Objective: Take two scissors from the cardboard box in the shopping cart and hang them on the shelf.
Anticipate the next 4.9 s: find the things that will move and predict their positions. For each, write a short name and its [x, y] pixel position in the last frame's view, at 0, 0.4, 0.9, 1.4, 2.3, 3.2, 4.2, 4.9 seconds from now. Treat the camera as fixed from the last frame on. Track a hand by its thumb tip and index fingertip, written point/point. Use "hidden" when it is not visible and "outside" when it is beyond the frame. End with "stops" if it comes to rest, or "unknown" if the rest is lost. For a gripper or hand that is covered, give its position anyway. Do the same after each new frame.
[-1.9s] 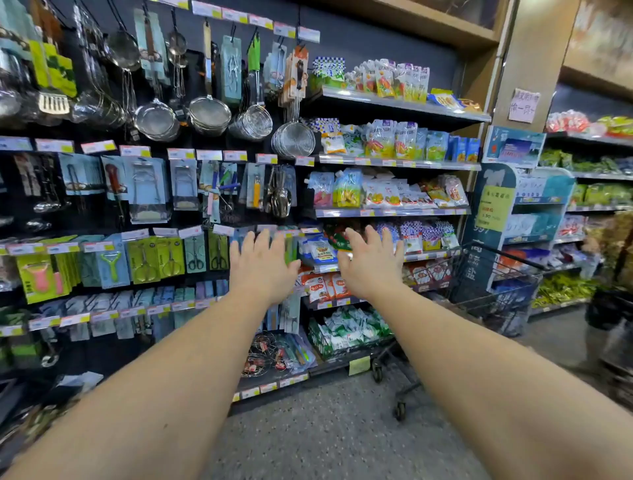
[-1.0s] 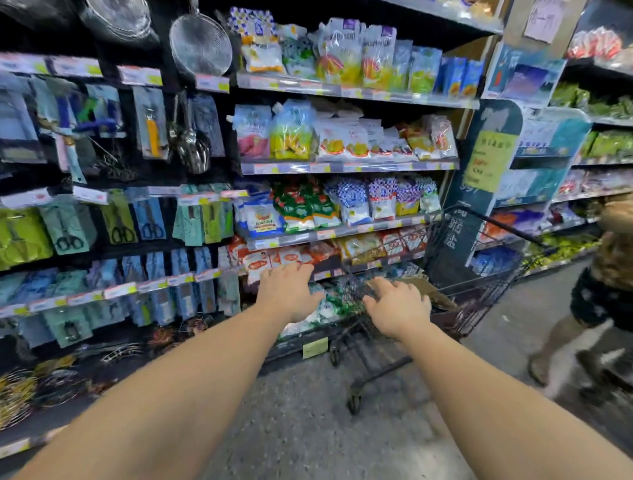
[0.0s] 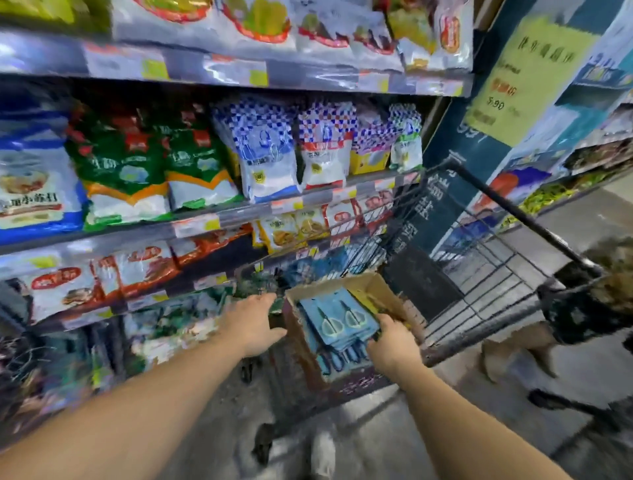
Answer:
white scissors in blue pack: [327, 319] [327, 319] [324, 315] [330, 313] outside outside outside outside
white scissors in blue pack: [351, 312] [351, 312] [348, 305] [359, 309] [78, 321] outside outside outside
left hand: [290, 327]/[274, 289] [328, 316]/[306, 307] [331, 323]/[308, 329] [337, 327]/[327, 329] [28, 375]/[28, 361] outside outside outside
right hand: [364, 338]/[376, 316] [372, 308]/[376, 298] [352, 317]/[363, 309] [366, 328]/[372, 323] [63, 345]/[75, 338] outside outside outside

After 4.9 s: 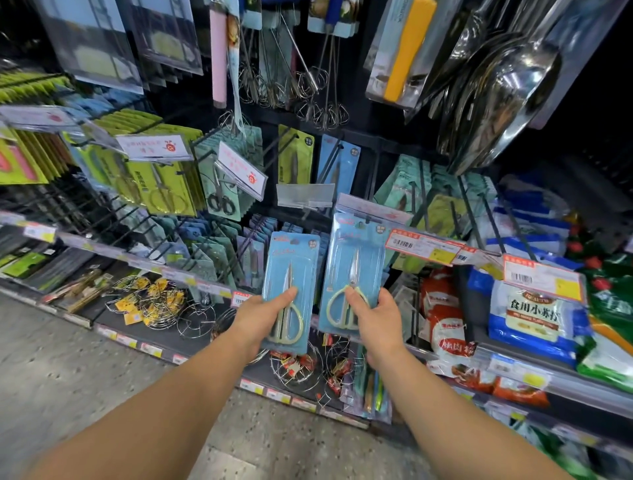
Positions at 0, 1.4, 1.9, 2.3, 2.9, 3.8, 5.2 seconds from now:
white scissors in blue pack: [290, 293] [345, 270] [367, 202] stops
white scissors in blue pack: [354, 272] [368, 190] hidden hidden hidden hidden hidden
left hand: [296, 283]/[264, 292] [352, 269]/[320, 274] [355, 286]/[331, 257] [422, 334]/[419, 293] outside outside outside
right hand: [346, 287]/[354, 284] [351, 304]/[349, 306] [375, 295]/[397, 279] [446, 350]/[472, 323] outside outside outside

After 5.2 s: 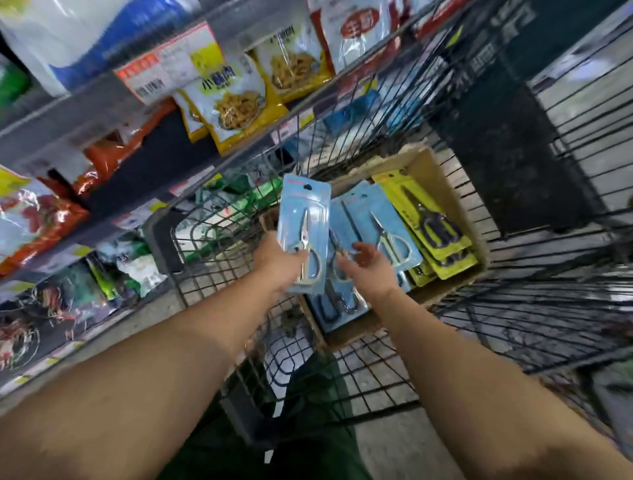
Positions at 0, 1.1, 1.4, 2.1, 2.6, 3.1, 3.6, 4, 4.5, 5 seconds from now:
white scissors in blue pack: [304, 234] [275, 249] [62, 320] hidden hidden hidden outside outside outside outside
white scissors in blue pack: [339, 242] [339, 244] [163, 286] outside outside hidden hidden hidden hidden hidden
left hand: [309, 252]/[297, 244] [287, 253]/[270, 254] [107, 315]/[105, 316] outside unknown
right hand: [339, 258]/[349, 252] [365, 290]/[361, 276] [222, 318]/[199, 298] outside outside outside outside outside outside outside

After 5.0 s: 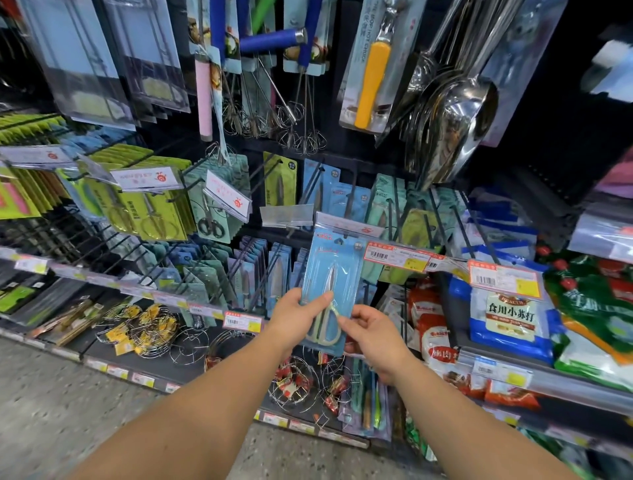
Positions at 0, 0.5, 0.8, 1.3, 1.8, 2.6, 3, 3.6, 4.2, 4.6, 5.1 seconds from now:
white scissors in blue pack: [330, 287] [332, 278] [338, 282] [348, 213] stops
left hand: [333, 289]/[320, 303] [335, 291]/[316, 285] [338, 295]/[322, 290] [336, 318]/[309, 287] [427, 385]/[418, 343] outside outside outside outside outside outside
right hand: [335, 319]/[333, 317] [342, 306]/[339, 309] [346, 307]/[341, 306] [353, 320]/[370, 303] [447, 405]/[464, 381] outside outside outside outside outside outside

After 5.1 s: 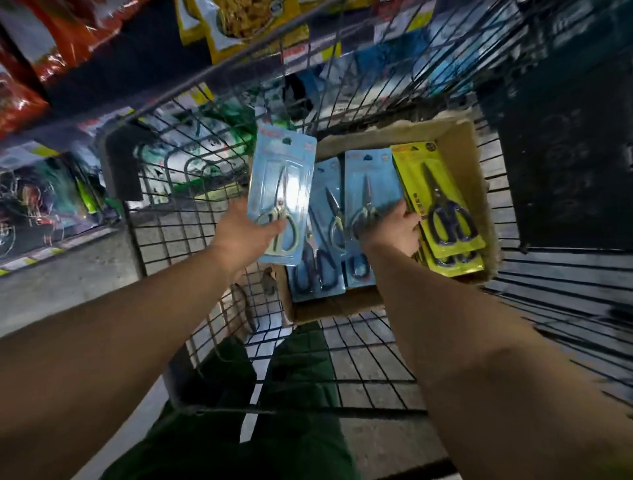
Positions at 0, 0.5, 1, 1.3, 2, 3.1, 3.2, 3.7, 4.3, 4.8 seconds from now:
white scissors in blue pack: [281, 195] [286, 208] [208, 189] outside outside outside outside outside outside outside
white scissors in blue pack: [370, 201] [359, 225] [287, 216] outside hidden hidden hidden hidden hidden hidden
left hand: [283, 220]/[268, 207] [288, 228]/[272, 216] [199, 221]/[189, 217] outside outside outside outside outside outside outside
right hand: [365, 221]/[404, 202] [351, 250]/[372, 244] [302, 259]/[315, 225] outside outside outside outside outside outside outside

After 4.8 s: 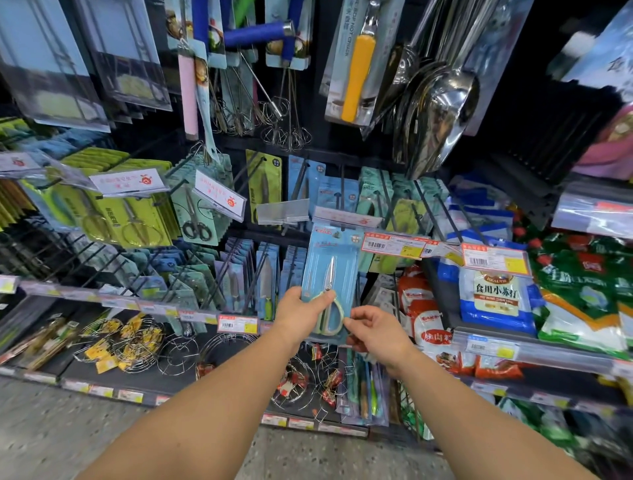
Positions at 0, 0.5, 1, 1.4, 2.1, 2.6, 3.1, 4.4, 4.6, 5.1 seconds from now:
white scissors in blue pack: [329, 282] [334, 274] [334, 214] [334, 214] hidden hidden hidden hidden hidden hidden
left hand: [335, 291]/[318, 301] [338, 289]/[312, 294] [378, 317]/[361, 280] [568, 420]/[546, 362] outside outside outside outside outside outside
right hand: [344, 321]/[344, 318] [349, 311]/[354, 304] [395, 326]/[411, 302] [580, 429]/[604, 397] outside outside outside outside outside outside

